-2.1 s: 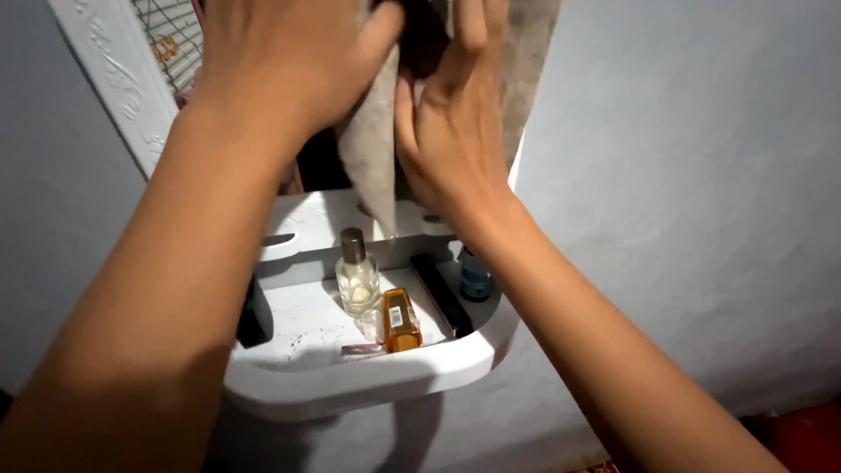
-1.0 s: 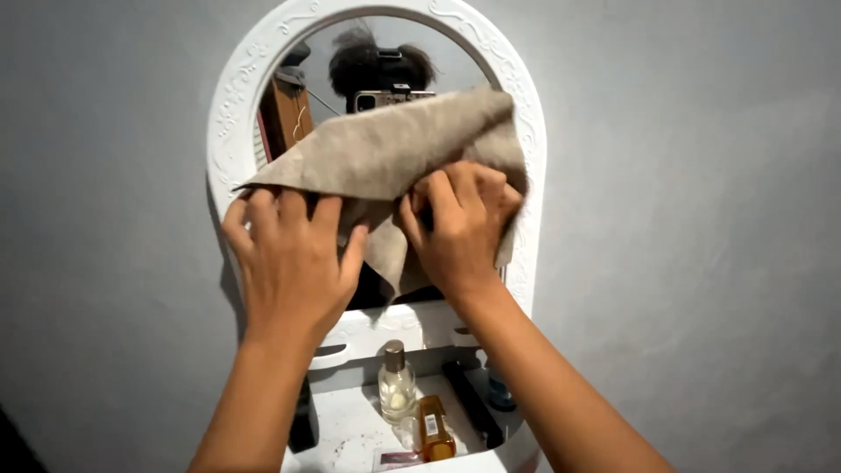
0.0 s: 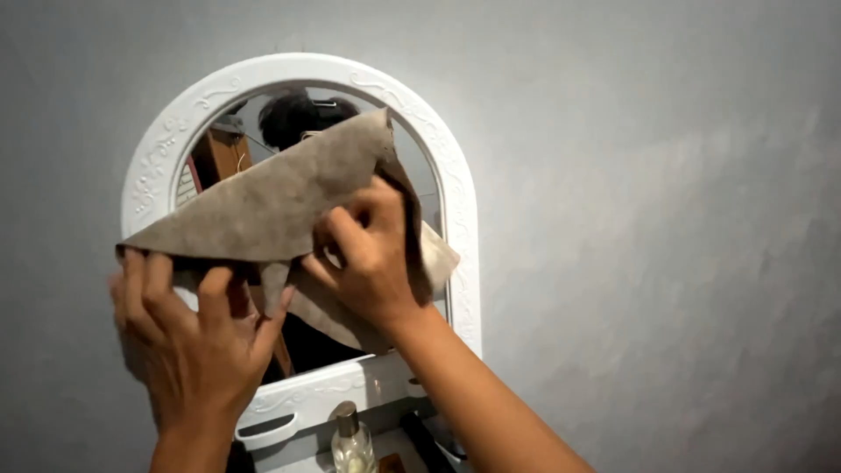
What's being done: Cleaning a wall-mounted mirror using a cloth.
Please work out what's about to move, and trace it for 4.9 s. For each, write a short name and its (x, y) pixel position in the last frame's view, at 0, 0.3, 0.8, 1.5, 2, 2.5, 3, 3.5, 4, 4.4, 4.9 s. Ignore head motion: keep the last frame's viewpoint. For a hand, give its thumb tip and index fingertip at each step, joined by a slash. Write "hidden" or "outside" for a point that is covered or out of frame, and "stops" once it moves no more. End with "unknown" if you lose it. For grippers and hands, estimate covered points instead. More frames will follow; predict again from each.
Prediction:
beige cleaning cloth: (315, 223) (293, 216) (321, 155) (372, 218) (330, 285) (328, 226) (367, 244) (295, 228) (359, 206) (442, 276) (459, 354)
left hand: (285, 304)/(221, 271) (283, 307)/(216, 265) (259, 299)/(210, 267) (233, 265)/(188, 216) (225, 243)/(205, 189) (220, 266)/(193, 192) (211, 253)/(190, 189) (191, 248)/(169, 189) (196, 264)/(171, 187) (200, 258)/(176, 182) (389, 293)/(376, 232)
right hand: (316, 245)/(330, 232) (288, 272)/(262, 211) (259, 187)/(286, 116) (330, 281)/(333, 196) (298, 348)/(280, 288) (310, 305)/(322, 244) (332, 310)/(323, 223) (245, 298)/(227, 209) (294, 268)/(291, 190) (420, 305)/(397, 258) (476, 372)/(456, 353)

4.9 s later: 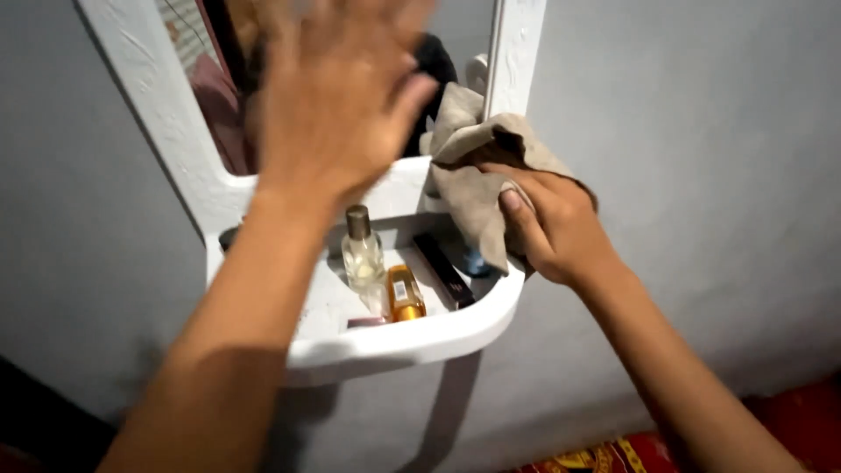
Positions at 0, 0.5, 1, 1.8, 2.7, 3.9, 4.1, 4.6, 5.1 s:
beige cleaning cloth: (493, 171) (502, 222) (509, 250) (501, 259) (363, 12) (286, 127) (291, 161) outside (330, 26)
left hand: (426, 81)/outside (490, 230)/(494, 182) (479, 223)/(479, 190) (466, 226)/(479, 195) (242, 139)/(185, 86) (119, 91)/(8, 27) (122, 72)/outside outside outside
right hand: (508, 191)/(490, 170) (511, 242)/(503, 214) (528, 245)/(529, 253) (523, 279)/(519, 277) (251, 18)/outside (261, 162)/(149, 120) (262, 153)/(147, 87) (238, 26)/outside (273, 80)/outside

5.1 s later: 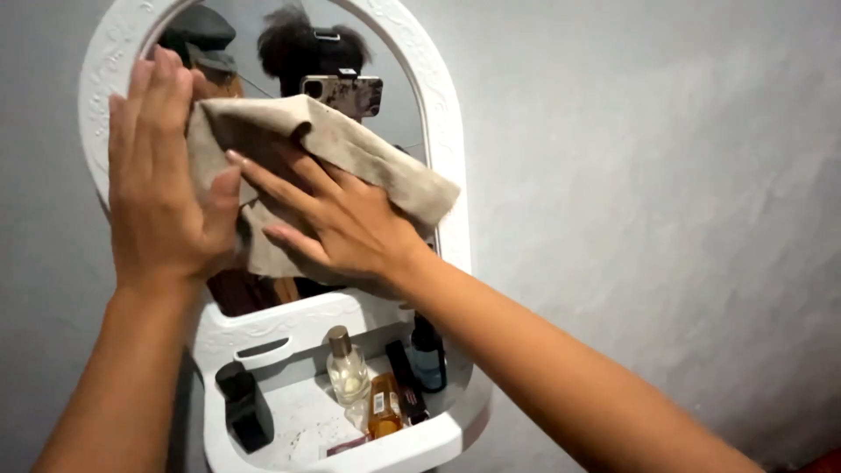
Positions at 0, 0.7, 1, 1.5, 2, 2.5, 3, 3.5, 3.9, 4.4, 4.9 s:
beige cleaning cloth: (309, 177) (370, 145) (362, 142) (350, 220) (330, 218) (357, 142) (291, 167) (303, 186) (281, 144) (292, 177) (287, 196)
left hand: (233, 161)/(187, 71) (258, 143)/(201, 64) (262, 147)/(193, 62) (233, 143)/(211, 60) (262, 165)/(231, 79) (350, 213)/(337, 151) (390, 185)/(332, 101) (385, 206)/(361, 124) (365, 170)/(306, 85) (373, 190)/(319, 112) (354, 187)/(294, 126)
right hand: (265, 223)/(233, 149) (315, 198)/(308, 96) (300, 170)/(296, 73) (328, 217)/(278, 163) (324, 180)/(283, 100) (320, 157)/(309, 62) (371, 104)/(354, 41) (411, 155)/(389, 93) (413, 149)/(407, 81) (409, 161)/(415, 95) (397, 159)/(406, 114)

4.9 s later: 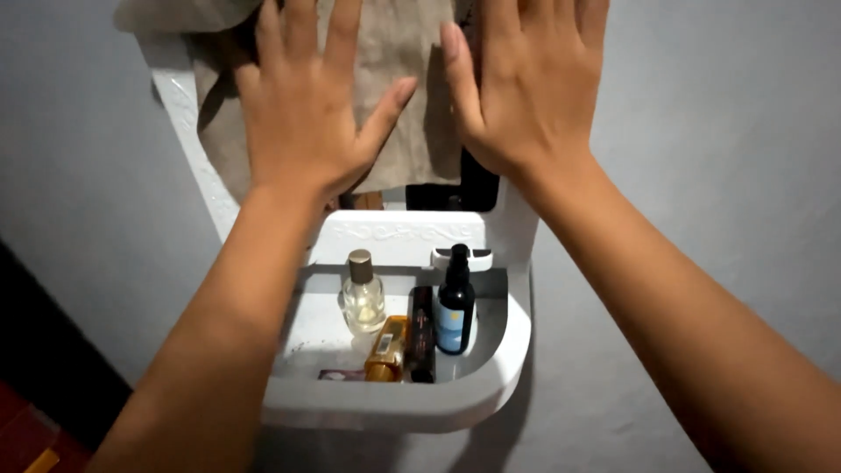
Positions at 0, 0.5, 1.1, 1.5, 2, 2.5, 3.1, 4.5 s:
beige cleaning cloth: (328, 79) (331, 70) (318, 64) (306, 59) (307, 53) (302, 57) (292, 79) (296, 62)
left hand: (408, 84)/outside (412, 91)/outside (409, 113)/outside (404, 106)/outside (398, 109)/outside (396, 105)/outside (378, 120)/(344, 10) (390, 103)/(355, 2)
right hand: (459, 45)/outside (462, 49)/outside (458, 45)/outside (460, 49)/outside (461, 37)/outside (467, 34)/outside (478, 38)/outside (475, 28)/outside

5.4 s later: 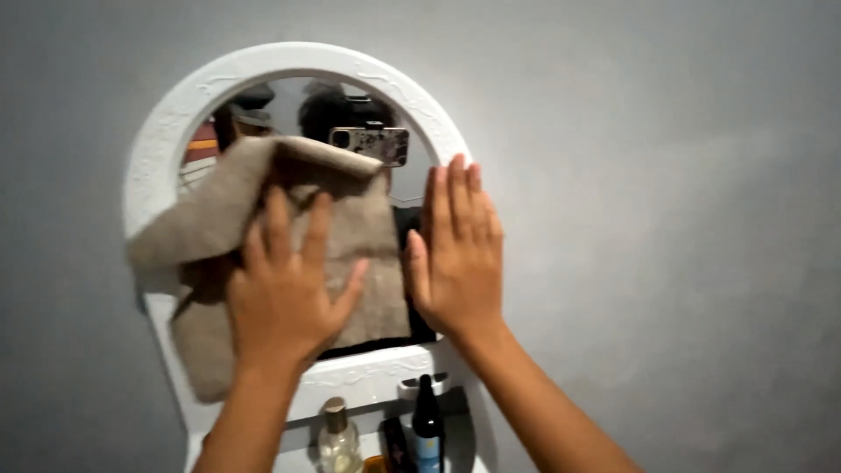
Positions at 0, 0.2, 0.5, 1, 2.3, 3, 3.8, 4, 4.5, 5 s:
beige cleaning cloth: (276, 256) (278, 254) (281, 259) (265, 249) (327, 287) (310, 282) (323, 265) (327, 245) (340, 238) (291, 272)
left hand: (357, 265)/(319, 199) (353, 269)/(316, 204) (362, 269)/(322, 200) (348, 263)/(316, 195) (395, 324)/(381, 253) (401, 326)/(353, 250) (390, 305)/(360, 234) (393, 294)/(365, 227) (381, 301)/(387, 220) (354, 322)/(341, 244)
right hand: (415, 234)/(445, 170) (417, 237)/(447, 172) (419, 236)/(430, 172) (416, 239)/(423, 176) (432, 254)/(453, 185) (416, 264)/(453, 185) (442, 238)/(456, 178) (441, 240)/(454, 180) (441, 247)/(453, 181) (431, 251)/(443, 189)

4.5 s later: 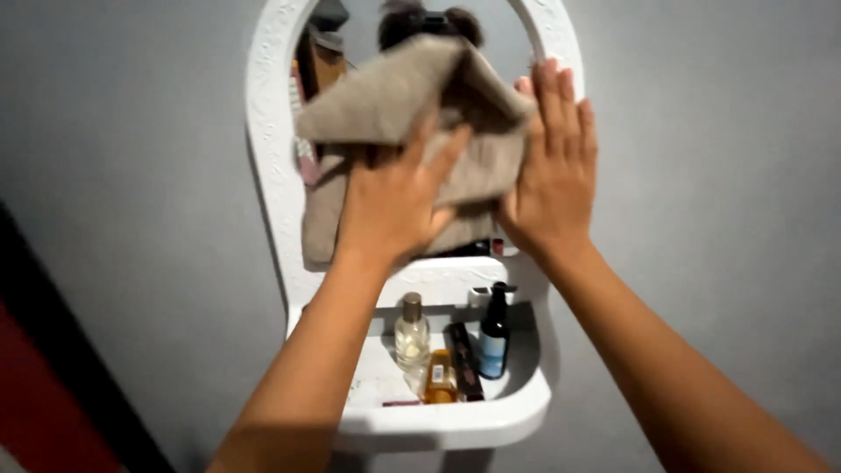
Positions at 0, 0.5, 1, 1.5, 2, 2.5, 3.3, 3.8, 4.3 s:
beige cleaning cloth: (407, 145) (361, 174) (361, 164) (362, 155) (379, 132) (374, 145) (347, 142) (362, 158) (355, 170)
left hand: (443, 212)/(456, 127) (416, 228)/(409, 148) (423, 218)/(409, 136) (424, 208)/(404, 127) (447, 187)/(419, 104) (444, 196)/(414, 109) (413, 189)/(376, 107) (442, 198)/(393, 123) (426, 209)/(387, 134)
right hand: (511, 156)/(532, 81) (500, 157)/(520, 88) (501, 155)/(521, 85) (502, 152)/(522, 85) (500, 153)/(520, 84) (504, 154)/(524, 87) (504, 154)/(526, 86) (502, 160)/(519, 84) (663, 116)/(659, 93)

